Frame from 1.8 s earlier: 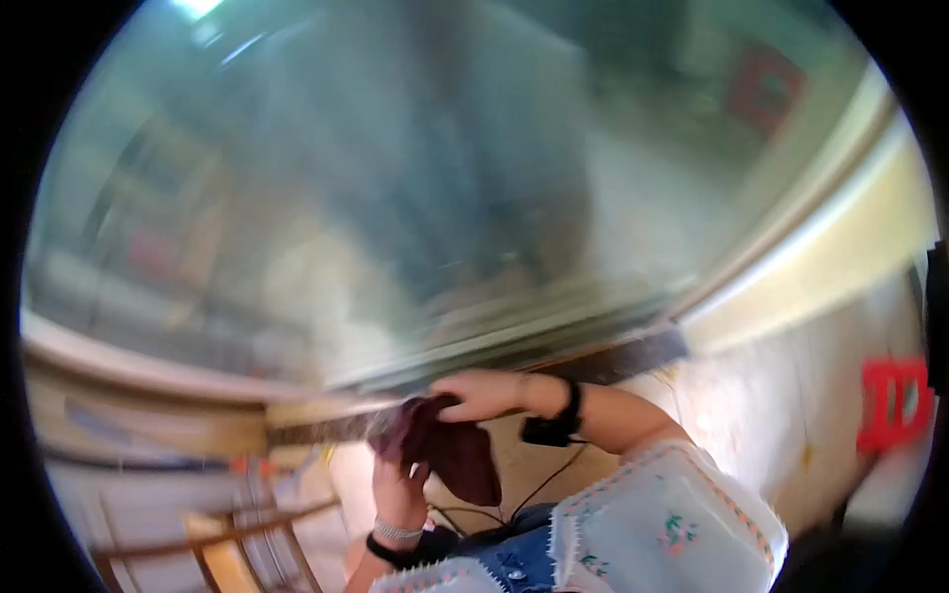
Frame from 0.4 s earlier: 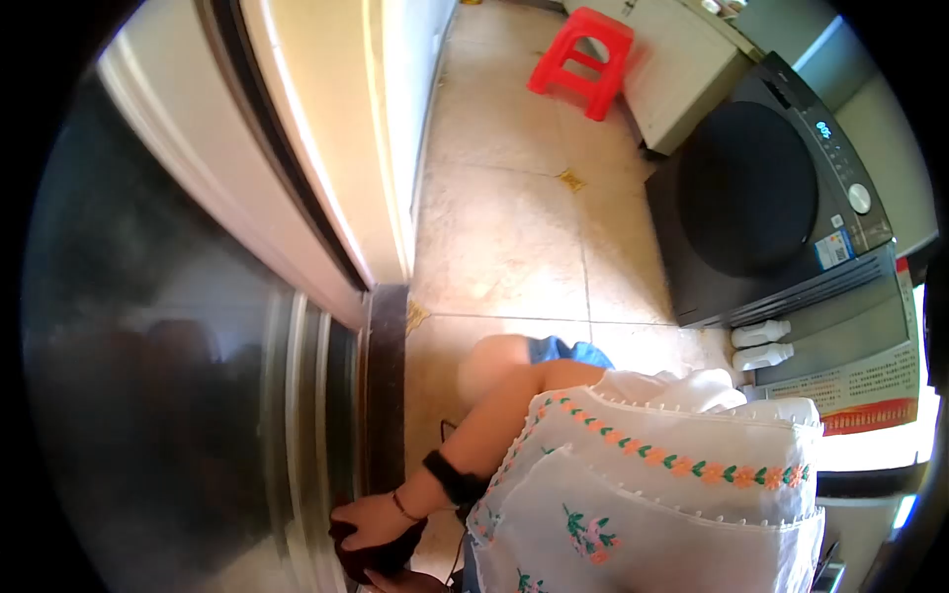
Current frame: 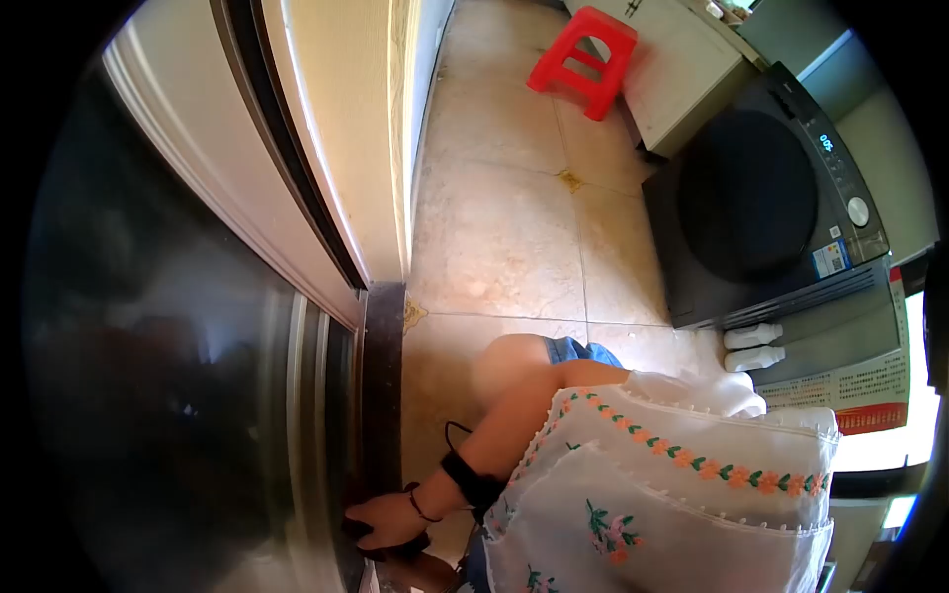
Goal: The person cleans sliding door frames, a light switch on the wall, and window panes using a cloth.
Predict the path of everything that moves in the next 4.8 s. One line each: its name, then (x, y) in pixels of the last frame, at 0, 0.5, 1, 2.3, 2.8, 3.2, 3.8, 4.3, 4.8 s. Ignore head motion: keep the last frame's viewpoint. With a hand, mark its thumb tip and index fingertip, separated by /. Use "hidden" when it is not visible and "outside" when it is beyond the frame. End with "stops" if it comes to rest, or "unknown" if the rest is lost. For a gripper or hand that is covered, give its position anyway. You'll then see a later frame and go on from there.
maroon cloth: (393, 550) (444, 467) (469, 512) hidden hidden hidden hidden hidden hidden
left hand: (439, 527)/(424, 522) (449, 515)/(433, 506) outside/(386, 586) unknown
right hand: (369, 547)/(362, 525) (399, 500)/(397, 480) (539, 417)/(507, 369) unknown

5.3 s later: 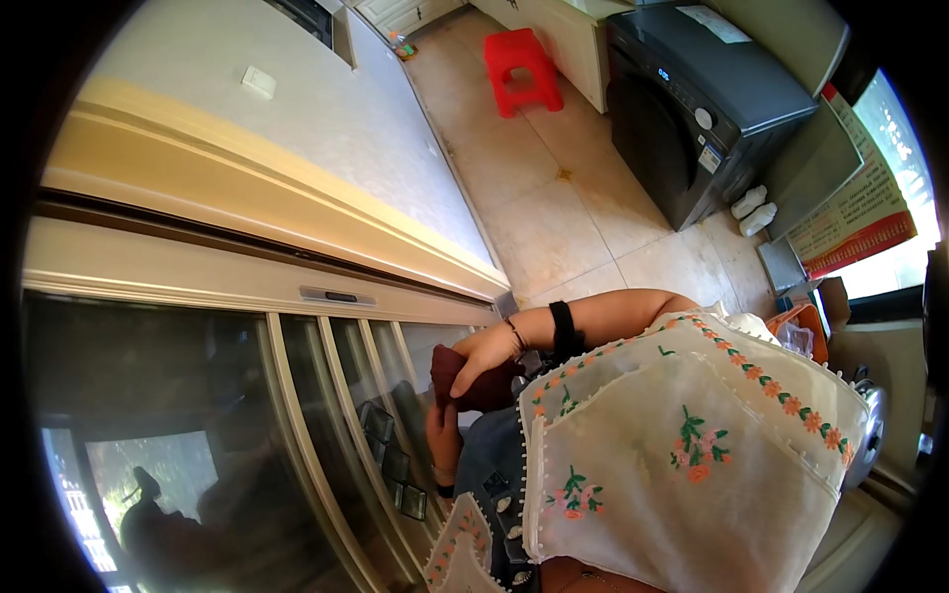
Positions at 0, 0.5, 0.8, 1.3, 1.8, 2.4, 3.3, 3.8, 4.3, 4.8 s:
maroon cloth: (467, 384) (442, 393) (434, 445) (434, 451) (402, 470) (352, 546) (278, 375) (304, 305) (289, 327) (386, 383)
left hand: (440, 406)/(442, 397) (385, 457)/(391, 443) (387, 487)/(402, 456) (420, 511)/(408, 492) (437, 514)/(426, 495) (383, 569)/outside (285, 404)/(248, 400) (302, 339)/(272, 324) (312, 351)/(285, 335) (410, 406)/(377, 402)
right hand: (454, 392)/(446, 392) (456, 359)/(432, 355) (479, 396)/(459, 391) (388, 421)/(396, 442) (362, 420)/(358, 446) (338, 522)/(332, 526) (268, 313)/(260, 328) (291, 263)/(283, 278) (292, 291)/(281, 295) (372, 356)/(364, 368)

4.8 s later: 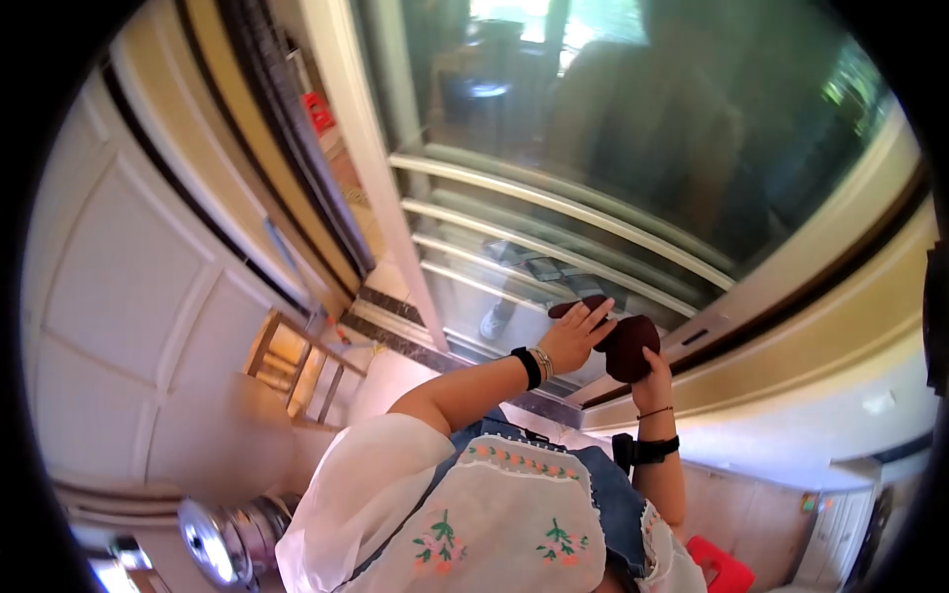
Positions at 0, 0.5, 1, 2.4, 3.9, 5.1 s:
maroon cloth: (620, 341) (550, 345) (439, 342) (632, 585) (810, 524) (878, 433)
left hand: (588, 341)/(614, 323) (517, 348)/(538, 324) (404, 337)/(414, 312) (614, 530)/(631, 534) (788, 504)/(791, 496) (833, 493)/(846, 472)
right hand: (647, 351)/(643, 330) (586, 347)/(579, 323) (483, 345)/(475, 328) outside (828, 531)/(830, 511) (873, 453)/(884, 440)

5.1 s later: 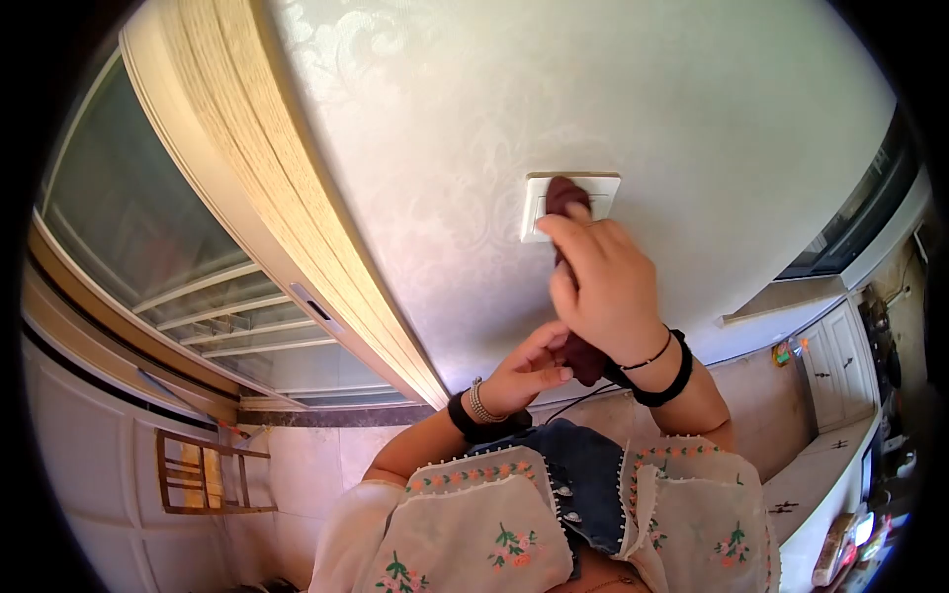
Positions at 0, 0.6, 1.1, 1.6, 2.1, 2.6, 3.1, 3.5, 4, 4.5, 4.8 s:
maroon cloth: (566, 222) (570, 279) (656, 378) (751, 468) (780, 408) (806, 375) (839, 347) (849, 325) (849, 278) (858, 249) (871, 218)
left hand: (565, 375)/(584, 323) (546, 375)/(566, 323) (607, 396)/(624, 375) (723, 438)/(731, 434) (755, 379)/(758, 377) (785, 358)/(786, 356) (818, 334)/(820, 329) (839, 305)/(841, 303) (842, 262)/(840, 251) (857, 255)/(859, 238) (866, 220)/(872, 210)
right hand: (570, 262)/(549, 223) (585, 261)/(562, 224) (684, 387)/(674, 359) (774, 488)/(781, 468) (799, 426)/(802, 408) (824, 394)/(827, 381) (854, 358)/(854, 345) (857, 340)/(852, 328) (858, 299)/(853, 286) (864, 257)/(858, 241) (871, 230)/(874, 214)

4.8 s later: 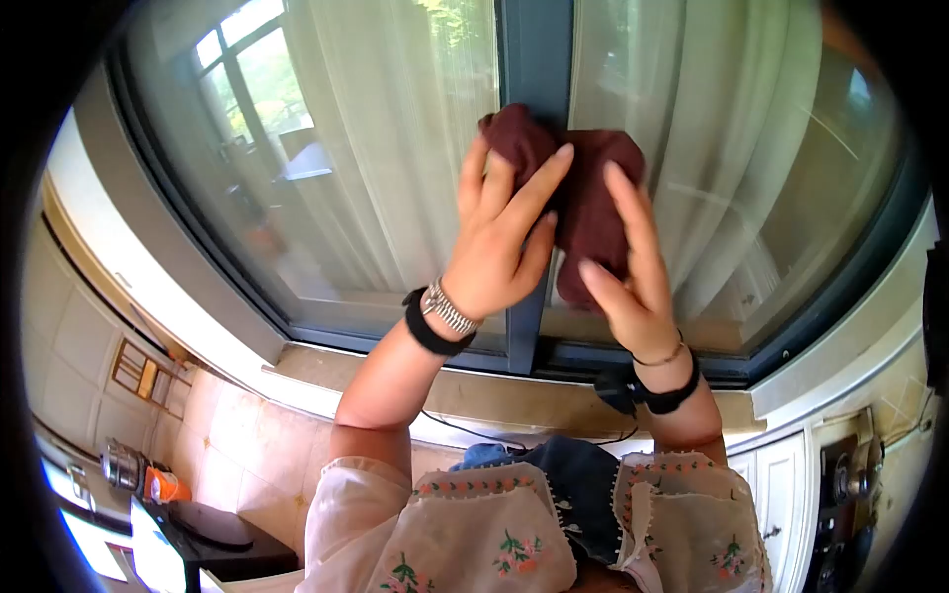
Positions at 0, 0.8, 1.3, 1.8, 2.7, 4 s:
maroon cloth: (578, 193) (535, 296) (539, 180) (524, 350) (552, 386) (668, 300)
left hand: (540, 210)/(565, 150) (542, 317)/(543, 285) (546, 239)/(550, 198) (540, 384)/(537, 352) (560, 422)/(558, 389) (653, 291)/(635, 245)
right hand: (577, 250)/(592, 168) (545, 339)/(539, 303) (549, 257)/(542, 210) (539, 389)/(535, 357) (576, 416)/(563, 392) (697, 321)/(703, 278)

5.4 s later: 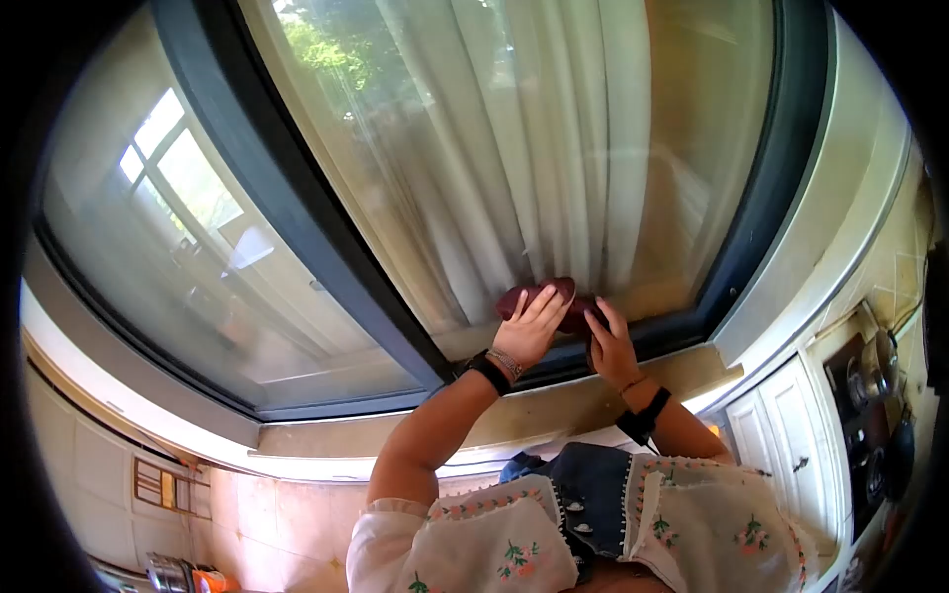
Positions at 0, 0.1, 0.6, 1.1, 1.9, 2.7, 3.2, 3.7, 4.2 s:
maroon cloth: (560, 304) (569, 302) (621, 202) (652, 293) (642, 315) (632, 316) (624, 316) (620, 347) (689, 330)
left hand: (550, 325)/(566, 297) (555, 319)/(571, 289) (612, 217)/(629, 153) (666, 292)/(676, 258) (648, 325)/(634, 291) (638, 330)/(623, 297) (628, 332)/(612, 300) (599, 332)/(580, 318) (718, 347)/(682, 324)
right hand: (597, 334)/(587, 311) (608, 327)/(597, 307) (659, 268)/(661, 248) (672, 337)/(670, 323) (658, 338)/(653, 320) (648, 343)/(642, 321) (642, 346)/(636, 325) (666, 389)/(659, 376) (684, 523)/(685, 522)

